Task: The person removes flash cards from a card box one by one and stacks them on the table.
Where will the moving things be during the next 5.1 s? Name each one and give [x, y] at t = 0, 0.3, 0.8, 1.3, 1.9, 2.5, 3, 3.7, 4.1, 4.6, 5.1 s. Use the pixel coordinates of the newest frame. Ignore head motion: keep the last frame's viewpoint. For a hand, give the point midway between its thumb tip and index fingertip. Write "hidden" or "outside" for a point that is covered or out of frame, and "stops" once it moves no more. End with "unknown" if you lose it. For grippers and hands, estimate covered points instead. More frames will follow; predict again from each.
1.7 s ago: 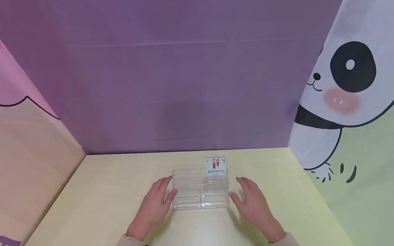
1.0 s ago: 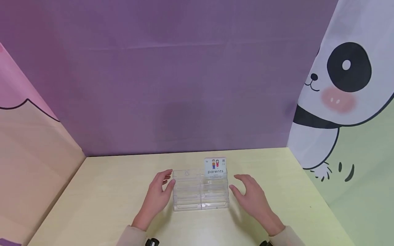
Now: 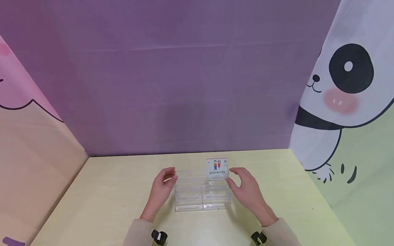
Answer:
right hand: [222, 173] [223, 171] [222, 168] [221, 164] [219, 160] stops

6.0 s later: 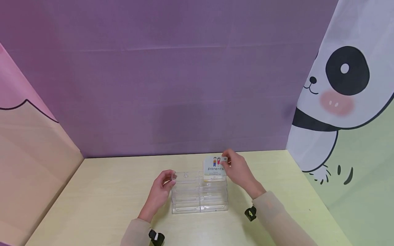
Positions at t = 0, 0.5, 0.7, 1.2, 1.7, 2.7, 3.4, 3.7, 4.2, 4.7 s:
light blue "parents" flash card: [215, 167] [216, 164] [217, 163] [217, 165] [216, 169] [216, 174] [219, 180] [219, 183] [218, 187] [217, 191]
right hand: [216, 159] [216, 156] [217, 155] [217, 156] [217, 159] [218, 164] [221, 169] [220, 173] [219, 176] [218, 179]

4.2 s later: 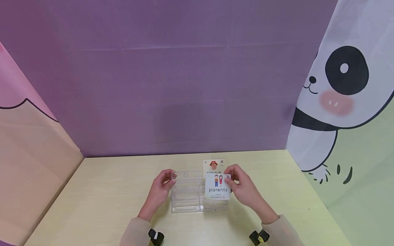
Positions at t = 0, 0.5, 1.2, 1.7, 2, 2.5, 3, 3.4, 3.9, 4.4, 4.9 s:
light blue "parents" flash card: [217, 187] [216, 190] [216, 194] [215, 198] [214, 200] [213, 204] [212, 209] [211, 212] [210, 218] [211, 222] [209, 224]
right hand: [219, 175] [218, 178] [216, 182] [215, 186] [215, 188] [214, 191] [212, 196] [211, 198] [210, 205] [210, 209] [210, 211]

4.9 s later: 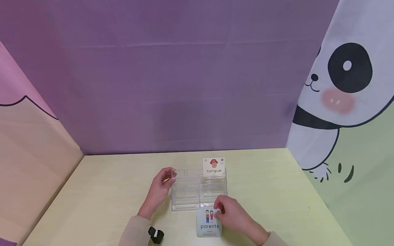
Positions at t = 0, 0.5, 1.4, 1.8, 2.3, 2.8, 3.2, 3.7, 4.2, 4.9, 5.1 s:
light blue "parents" flash card: [209, 223] [209, 228] [210, 233] stops
right hand: [210, 210] [209, 214] [209, 219] [209, 216] [210, 205] [211, 197] [213, 190] [213, 186] [214, 181] [217, 171] [218, 169]

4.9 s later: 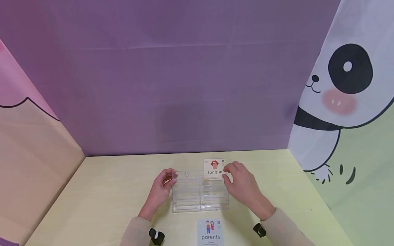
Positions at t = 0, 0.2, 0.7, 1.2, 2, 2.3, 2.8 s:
right hand: [218, 173] [219, 171] [218, 164] [217, 160] [215, 160] stops

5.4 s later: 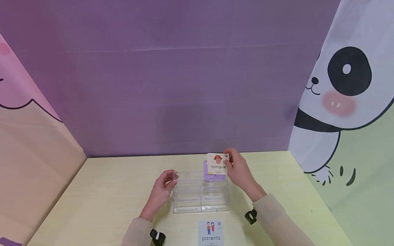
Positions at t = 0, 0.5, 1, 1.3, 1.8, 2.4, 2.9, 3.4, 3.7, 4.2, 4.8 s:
cream "tongue" flash card: [218, 164] [219, 164] [219, 165] [218, 167] [218, 170] [218, 174] [217, 177] [217, 179] [217, 182] [216, 184] [215, 187]
right hand: [218, 156] [220, 156] [220, 157] [220, 159] [220, 161] [219, 164] [218, 166] [218, 169] [218, 171] [218, 173] [216, 177]

